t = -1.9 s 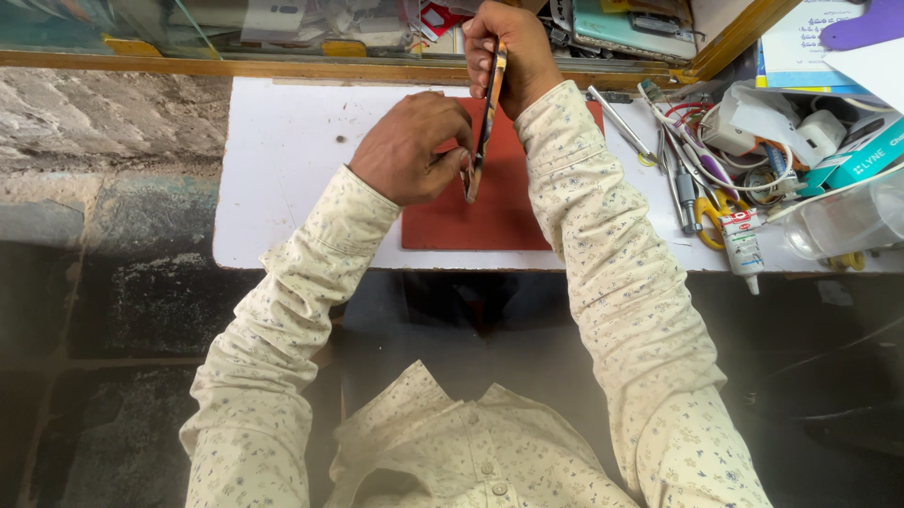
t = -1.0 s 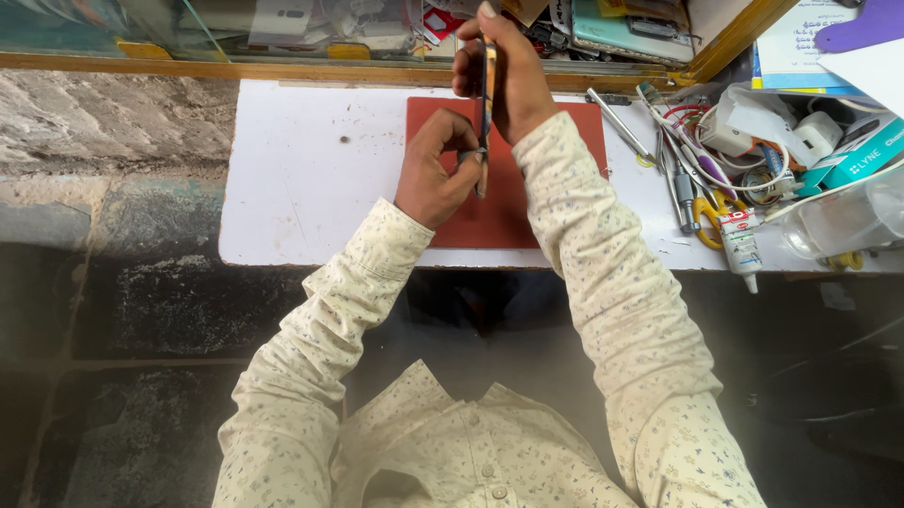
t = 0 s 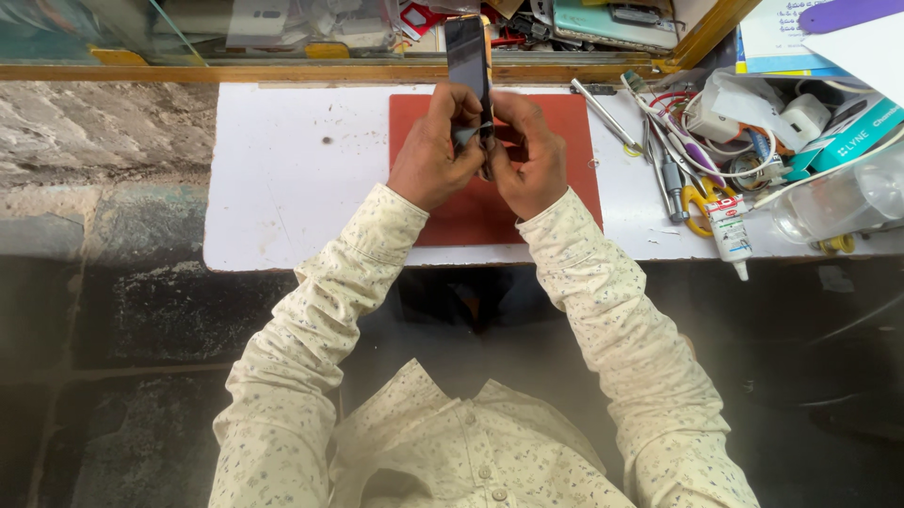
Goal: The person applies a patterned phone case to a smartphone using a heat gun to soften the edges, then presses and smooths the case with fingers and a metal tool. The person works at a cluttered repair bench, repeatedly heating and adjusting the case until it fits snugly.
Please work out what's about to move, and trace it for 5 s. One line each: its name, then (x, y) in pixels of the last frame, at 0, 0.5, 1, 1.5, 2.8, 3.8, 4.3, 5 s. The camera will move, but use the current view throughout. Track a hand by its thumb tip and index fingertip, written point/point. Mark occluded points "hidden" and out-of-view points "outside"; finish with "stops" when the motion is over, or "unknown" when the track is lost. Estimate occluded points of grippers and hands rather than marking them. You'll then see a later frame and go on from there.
smartphone with patterned cover: (473, 93) (477, 89) (459, 97) (446, 107) (449, 108) (430, 112) (476, 147) (483, 150)
left hand: (478, 142)/(470, 107) (477, 142)/(476, 100) (474, 126)/(465, 123) (451, 116)/(440, 115) (450, 106)/(429, 114) (453, 100)/(435, 63) (471, 135)/(468, 129) (445, 142)/(459, 130)
right hand: (489, 140)/(498, 90) (493, 124)/(500, 87) (470, 133)/(525, 78) (464, 140)/(504, 89) (461, 141)/(488, 101) (472, 147)/(464, 120) (496, 151)/(495, 133) (530, 157)/(519, 136)

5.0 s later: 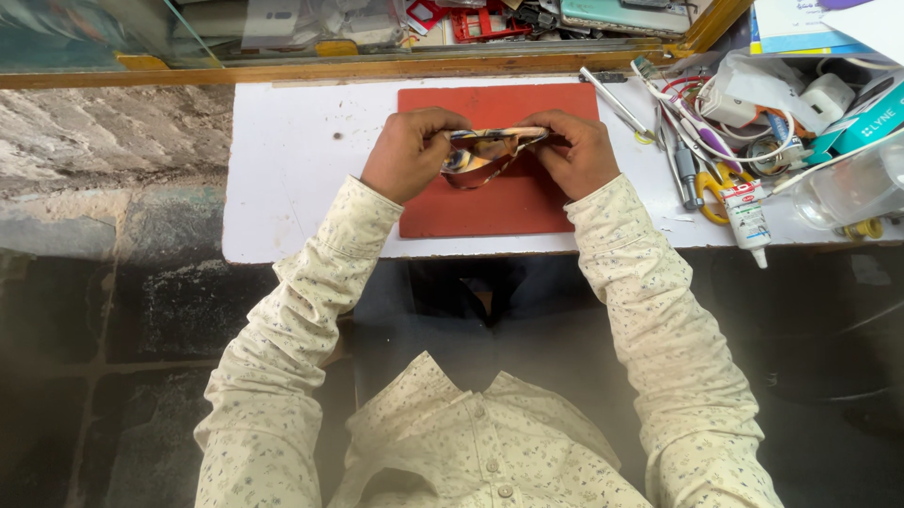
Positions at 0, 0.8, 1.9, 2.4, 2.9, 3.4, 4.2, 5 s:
smartphone with patterned cover: (487, 140) (475, 142) stops
left hand: (449, 132)/(463, 120) (462, 146)/(455, 152) (457, 144)/(458, 150) (449, 146)/(445, 154) (456, 148)/(436, 142) (462, 144)/(452, 138) (462, 150)/(438, 141) (449, 139)/(435, 147)
right hand: (535, 145)/(523, 125) (537, 145)/(518, 124) (504, 139)/(501, 116) (484, 135)/(491, 130) stops

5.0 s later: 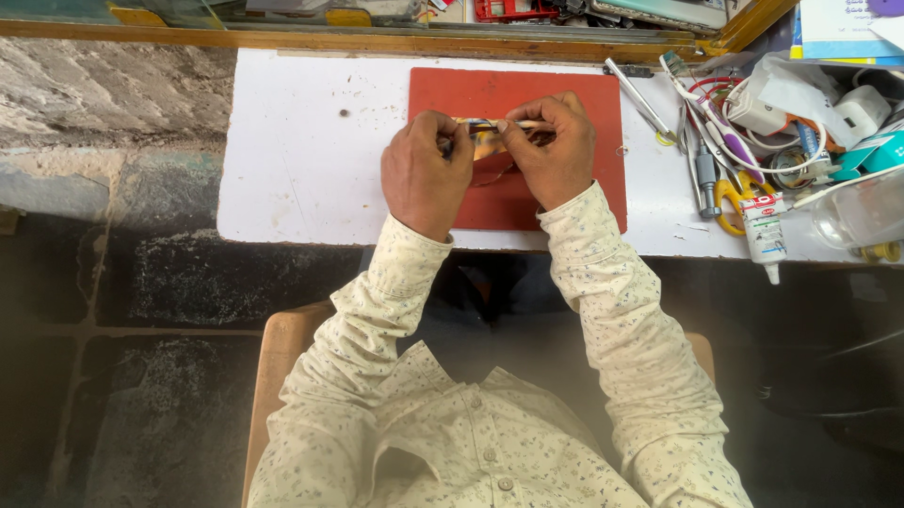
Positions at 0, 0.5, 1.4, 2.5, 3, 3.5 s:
smartphone with patterned cover: (484, 130) (486, 129) (486, 128) (471, 119) stops
small metal blade: (473, 127) (472, 125) (474, 122) (446, 123) (451, 128) (456, 128)
left hand: (465, 128)/(450, 135) (463, 127)/(449, 133) (461, 125)/(447, 131) (440, 122)/(417, 104) (444, 132)/(422, 108) (448, 128)/(441, 137)
right hand: (503, 124)/(512, 121) (503, 123)/(512, 120) (504, 121)/(514, 121) (473, 115)/(524, 127) stops

